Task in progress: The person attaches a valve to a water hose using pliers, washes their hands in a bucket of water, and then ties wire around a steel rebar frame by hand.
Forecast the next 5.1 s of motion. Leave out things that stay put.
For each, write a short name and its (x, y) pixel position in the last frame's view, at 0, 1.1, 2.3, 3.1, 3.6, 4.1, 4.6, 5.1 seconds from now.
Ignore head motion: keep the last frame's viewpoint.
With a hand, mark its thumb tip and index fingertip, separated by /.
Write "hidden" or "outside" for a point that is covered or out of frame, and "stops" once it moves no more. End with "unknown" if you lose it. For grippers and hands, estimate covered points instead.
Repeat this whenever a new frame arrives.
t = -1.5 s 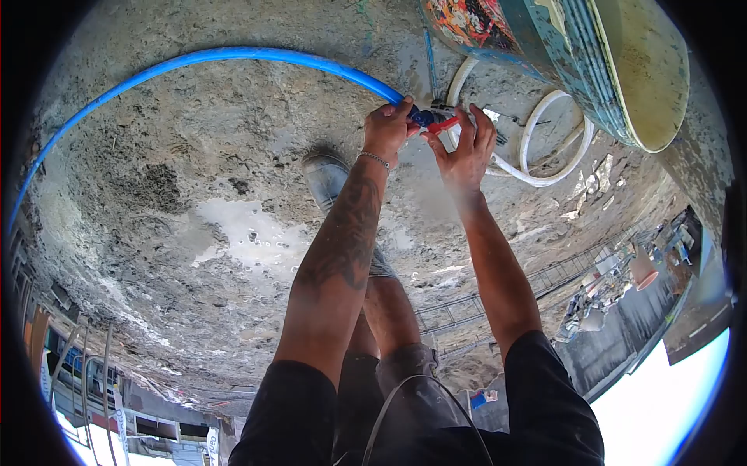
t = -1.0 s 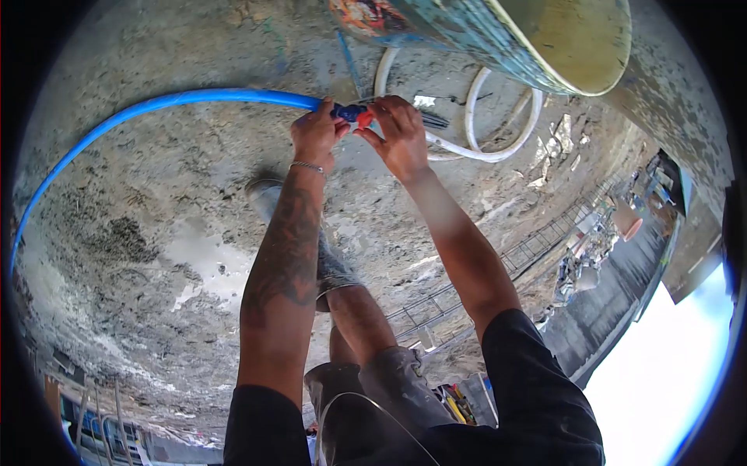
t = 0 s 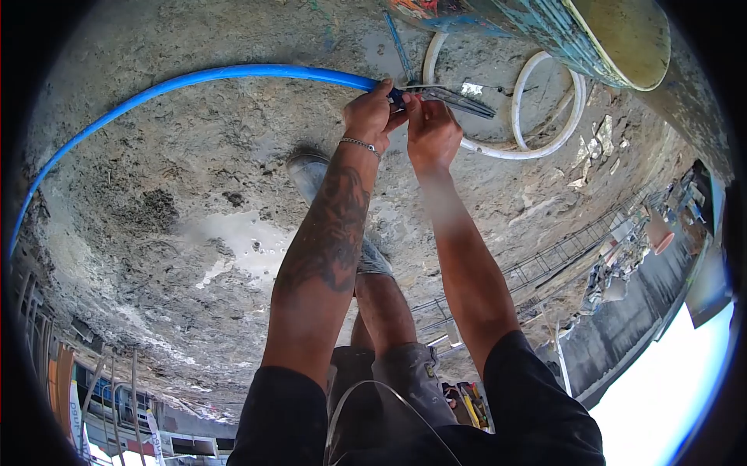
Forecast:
blue water hose: (158, 89) (140, 100) (145, 153) (135, 163) (135, 161) (139, 168) (137, 175) (127, 171)
blue valve with red handle: (399, 99) (401, 128) (445, 85) (449, 82) (449, 78) (448, 71) (454, 70) (454, 52)
long black pliers: (458, 101) (458, 101) (458, 101) (458, 101) (458, 101) (458, 101) (454, 110) (450, 120)
left hand: (388, 78)/(393, 87) (360, 112)/(350, 107) (410, 93)/(413, 76) (414, 92)/(415, 72) (433, 93)/(427, 70) (435, 73)/(429, 57) (434, 67)/(431, 54) (428, 45)/(424, 37)
right hand: (407, 98)/(422, 109) (412, 120)/(425, 117) (441, 83)/(458, 82) (431, 87)/(453, 79) (436, 80)/(453, 73) (474, 75)/(483, 58) (457, 108)/(477, 101) (456, 113)/(461, 102)

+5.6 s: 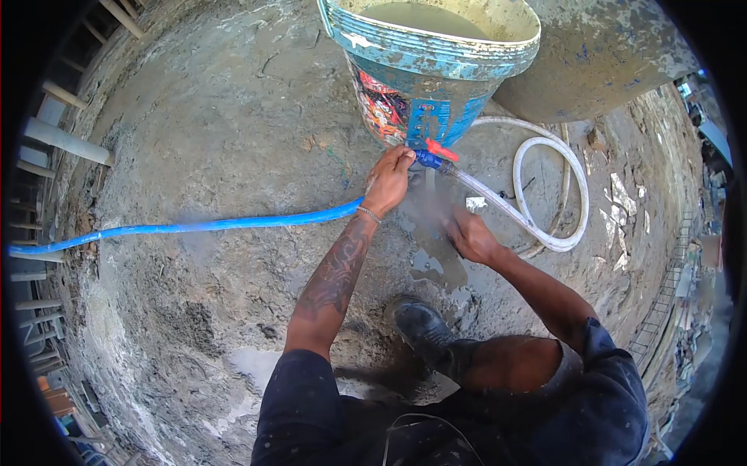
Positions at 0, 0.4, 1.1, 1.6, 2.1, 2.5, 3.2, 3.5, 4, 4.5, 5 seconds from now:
blue water hose: (169, 228) (168, 234) (167, 231) (167, 245) (162, 265) (161, 273) (154, 263) (148, 266) (155, 273) (157, 272) (158, 260)
blue valve with red handle: (432, 156) (432, 158) (429, 156) (416, 160) (411, 161) (412, 163) (412, 160) (410, 156) (415, 161) stops
long black pliers: (453, 235) (449, 238) (437, 242) (439, 218) (434, 218) (434, 217) (434, 216) (452, 243) (459, 237) (452, 234) (425, 249)
left hand: (409, 154)/(409, 155) (410, 155)/(410, 157) (407, 153)/(407, 158) (395, 159)/(395, 163) (391, 158)/(392, 165) (391, 162)/(393, 168) (387, 161)/(388, 163) (385, 157)/(387, 158) (391, 160)/(392, 164) stops
right hand: (446, 222)/(453, 218) (448, 218)/(456, 217) (435, 221)/(441, 219) (441, 220)/(443, 212) (432, 221)/(438, 213) (433, 219)/(439, 211) (422, 215)/(435, 219) (418, 213)/(430, 228) (423, 214)/(437, 229) (431, 230)/(440, 219) (420, 238)/(437, 226)

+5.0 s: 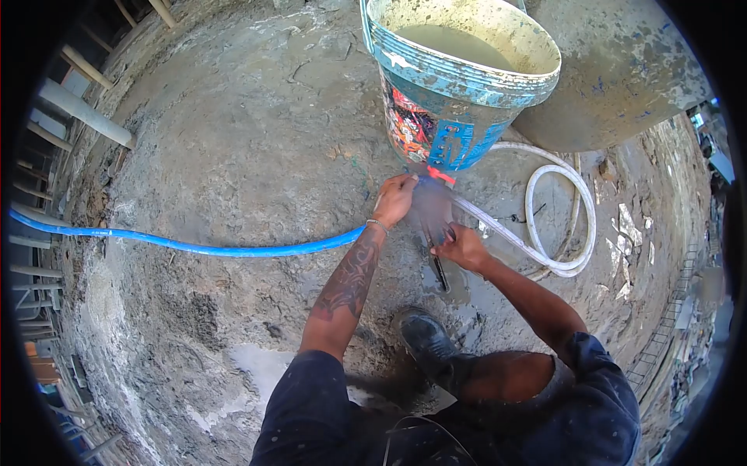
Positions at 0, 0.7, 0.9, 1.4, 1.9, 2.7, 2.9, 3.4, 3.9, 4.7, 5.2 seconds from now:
blue water hose: (175, 245) (174, 251) (173, 255) (170, 255) (170, 250) (176, 260) (175, 261) (187, 255) (187, 258) (192, 262) (189, 256)
blue valve with red handle: (434, 181) (429, 179) (428, 176) (429, 177) (427, 175) (441, 204) (439, 207) (440, 218) (436, 216) (398, 164) (398, 170)
coiled translucent white hose: (560, 267) (560, 266) (561, 265) (561, 263) (563, 263) (559, 272) (558, 272) (556, 272) (555, 274) (555, 252) (557, 253)
long black pliers: (438, 263) (447, 240) (448, 237) (455, 245) (461, 251) (458, 255) (458, 263) (462, 276) stops
left hand: (414, 177)/(413, 183) (412, 175)/(410, 184) (409, 172)/(408, 181) (408, 174)/(409, 183) (407, 175)/(408, 179) (409, 210)/(409, 192) (406, 213)/(404, 198) (401, 231)/(393, 210) (399, 229)/(395, 217) (354, 196)/(346, 186) (379, 182)/(369, 169)
right hand: (433, 253)/(450, 242) (440, 246)/(450, 223) (444, 241)/(452, 214) (447, 229)/(452, 222) (442, 228)/(447, 245) (450, 236)/(460, 241) (453, 241)/(469, 249) (466, 265)/(477, 263) (465, 274)/(472, 262) (421, 184)/(420, 171) (421, 194)/(427, 184)

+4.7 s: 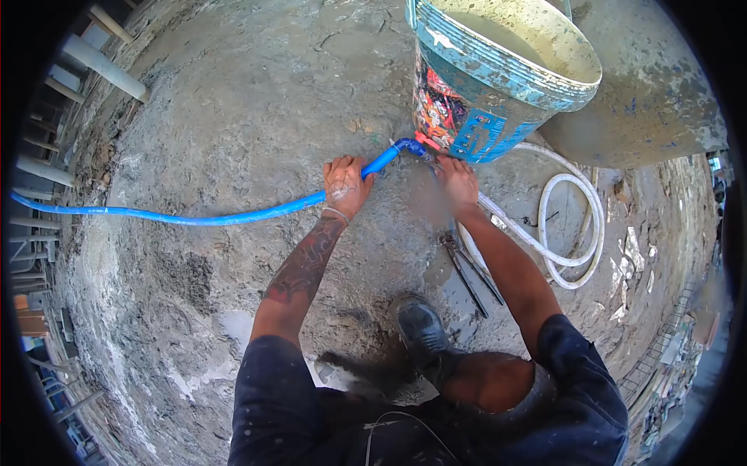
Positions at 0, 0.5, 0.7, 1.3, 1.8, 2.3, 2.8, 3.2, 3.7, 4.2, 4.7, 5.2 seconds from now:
blue water hose: (193, 221) (190, 214) (194, 213) (194, 209) (149, 213) (106, 207) (83, 212) (99, 223) (133, 211) (164, 218) stops
blue valve with red handle: (420, 147) (419, 153) (420, 155) (419, 174) (420, 173) (420, 174) (413, 176) (423, 187) (416, 198) (392, 132) (354, 93) (359, 98)
coiled translucent white hose: (564, 262) (565, 263) (564, 265) (563, 265) (574, 276) (564, 181) (545, 165) (579, 194) (563, 274) (565, 264) (557, 252) (557, 256)
left hand: (371, 173)/(364, 161) (399, 162)/(390, 148) (411, 130)/(408, 144) (409, 164)/(405, 163) (411, 174)/(398, 172) (400, 178)/(390, 169) (338, 203)/(332, 195) (408, 202)/(405, 175) (385, 203)/(386, 172) (340, 182)/(322, 162) (299, 194)/(281, 180) (298, 201)/(284, 187)
right hand: (440, 171)/(441, 158) (439, 181)/(447, 171) (441, 183)/(449, 175) (438, 201)/(450, 186) (437, 200)/(447, 190) (446, 186)/(437, 181) (433, 207)/(444, 188) (432, 211)/(450, 201) (432, 217)/(445, 204) (416, 157)/(426, 154) (384, 102)/(385, 100) (379, 118)/(378, 99)

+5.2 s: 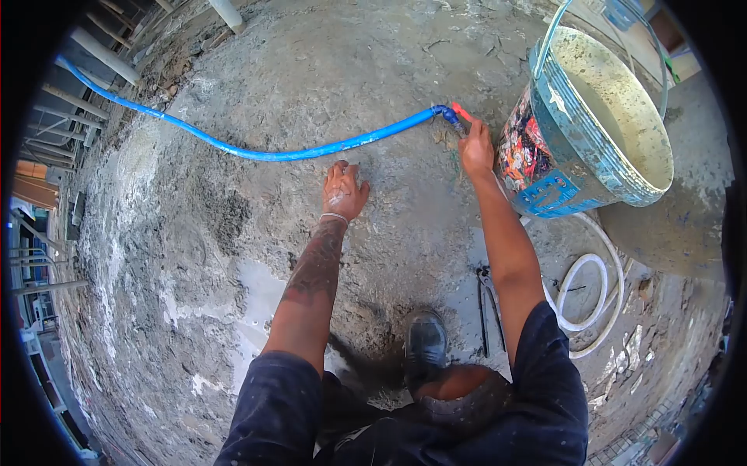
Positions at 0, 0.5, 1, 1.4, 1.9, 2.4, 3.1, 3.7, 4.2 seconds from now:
blue water hose: (228, 148) (237, 148) (237, 145) (241, 146) (243, 147) (239, 145) (225, 157) (205, 144) (215, 139)
blue valve with red handle: (454, 113) (459, 129) (459, 142) (461, 156) (458, 161) (454, 165) (420, 79) (419, 82) (420, 98)
coiled translucent white hose: (572, 326) (572, 331) (574, 335) (573, 339) (571, 340) (561, 338) (560, 326) (553, 342) (553, 347)
left hand: (365, 185)/(356, 167) (381, 180)/(374, 166) (372, 180)/(366, 167) (374, 180)/(367, 166) (376, 177)/(370, 163) (374, 168)/(369, 155) (389, 145)/(372, 119) (367, 165)/(354, 145) (380, 157)/(368, 143)
right hand: (466, 139)/(471, 121) (464, 145)/(475, 128) (464, 162)/(474, 138) (460, 170)/(473, 145) (450, 171)/(470, 153) (491, 256)/(499, 250) (499, 178)/(512, 179) (467, 179)/(480, 166) (452, 164)/(455, 164)

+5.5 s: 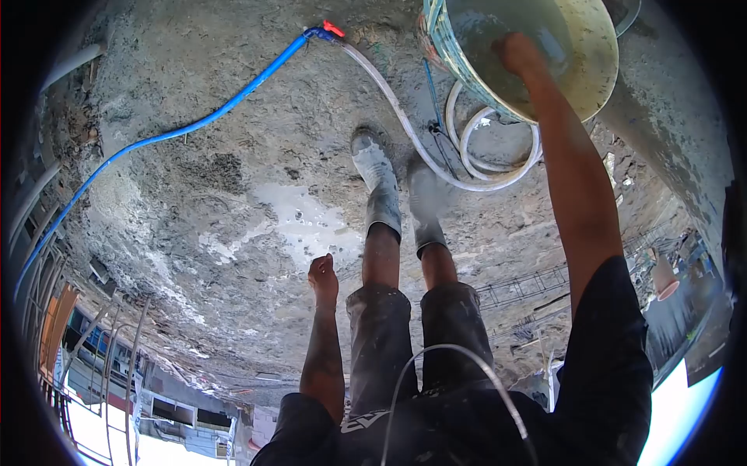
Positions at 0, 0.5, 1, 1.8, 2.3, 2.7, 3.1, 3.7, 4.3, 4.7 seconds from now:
long black pliers: (445, 149) (445, 149) (441, 139) (493, 196) (540, 184) (486, 270) (536, 296) (551, 323) (575, 372) (545, 404)
left hand: (329, 259)/(327, 260) (345, 305)/(344, 308) (344, 305)/(344, 306) (349, 296)/(349, 293) (337, 300)/(337, 302) (332, 303)/(332, 307) (342, 327)/(346, 325) (383, 365)/(374, 351) (486, 443)/(476, 440) (451, 432)/(453, 401)
right hand: (493, 44)/(500, 46) (457, 144)/(461, 139) (450, 143)/(452, 138) (485, 200)/(490, 189) (567, 133)/(555, 133) (479, 255)/(480, 262) (528, 303)/(530, 306) (521, 304)/(520, 306) (560, 392)/(570, 378) (545, 430)/(536, 420)

